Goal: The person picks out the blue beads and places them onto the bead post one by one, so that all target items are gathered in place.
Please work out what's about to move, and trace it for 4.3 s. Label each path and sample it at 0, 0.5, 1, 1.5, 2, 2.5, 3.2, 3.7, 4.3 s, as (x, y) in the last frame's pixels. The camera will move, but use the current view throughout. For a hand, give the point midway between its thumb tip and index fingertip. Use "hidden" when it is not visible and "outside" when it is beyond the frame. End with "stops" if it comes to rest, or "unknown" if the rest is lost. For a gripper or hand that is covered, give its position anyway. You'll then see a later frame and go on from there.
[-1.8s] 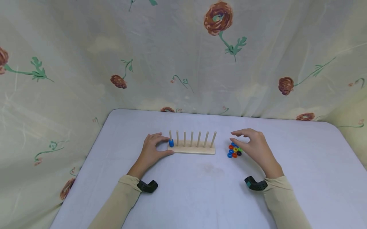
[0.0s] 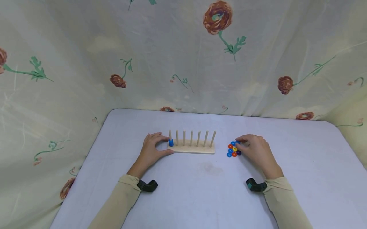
blue ring bead: (238, 142) (236, 141) (231, 138) (217, 124) (189, 126) (172, 128) (170, 131) (171, 139) (171, 139)
right hand: (236, 141) (235, 140) (230, 137) (218, 125) (191, 126) (176, 128) stops

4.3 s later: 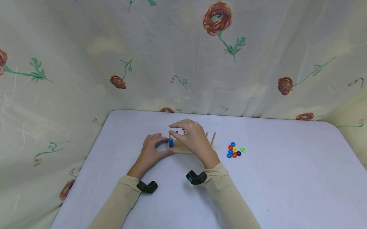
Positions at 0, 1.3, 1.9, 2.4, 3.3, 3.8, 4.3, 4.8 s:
blue ring bead: (233, 144) (233, 144) hidden hidden (235, 143) (234, 140) (232, 137) (230, 135)
right hand: (174, 129) (226, 131) (231, 140) (230, 141) (233, 142) (233, 139) (232, 136) (230, 134)

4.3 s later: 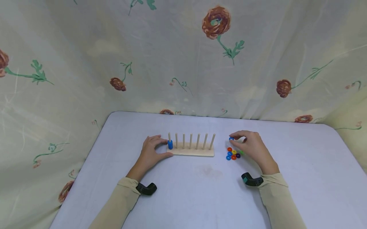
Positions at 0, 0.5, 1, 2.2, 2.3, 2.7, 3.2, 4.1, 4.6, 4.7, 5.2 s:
blue ring bead: (232, 139) (230, 137) (221, 129) (172, 130) (171, 131) (170, 132) (170, 140) stops
right hand: (231, 138) (229, 136) (221, 129) (176, 130) (174, 130) (173, 131) (172, 130) (182, 132) (202, 135) (206, 136) (220, 143)

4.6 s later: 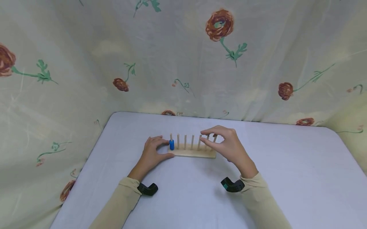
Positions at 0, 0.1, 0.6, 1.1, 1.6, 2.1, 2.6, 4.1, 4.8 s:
blue ring bead: (230, 159) (230, 159) (230, 159) (230, 159) (230, 159) (229, 160) (229, 160) (221, 149) (201, 137)
right hand: (204, 136) (208, 137) (221, 145) (229, 156) (231, 156) (229, 159) (229, 158) (222, 148) (203, 137)

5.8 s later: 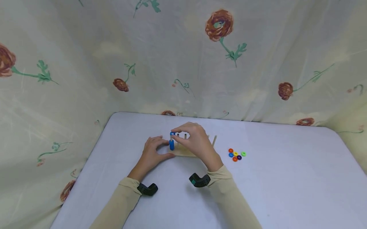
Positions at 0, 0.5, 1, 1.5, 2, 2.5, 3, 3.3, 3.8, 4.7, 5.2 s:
right hand: (177, 133) (176, 132) (174, 133) (174, 133) (178, 131) (198, 127) (221, 133) (227, 142) (231, 152) stops

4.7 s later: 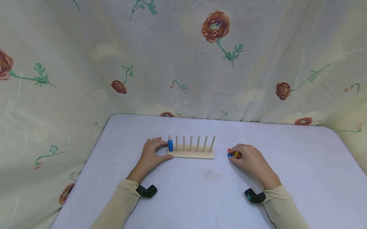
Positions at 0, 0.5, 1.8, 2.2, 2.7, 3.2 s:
blue ring bead: (230, 155) (229, 153) (224, 137) (211, 133) (190, 133) (174, 135)
right hand: (230, 154) (229, 152) (225, 137) (212, 133) (193, 133) (179, 134)

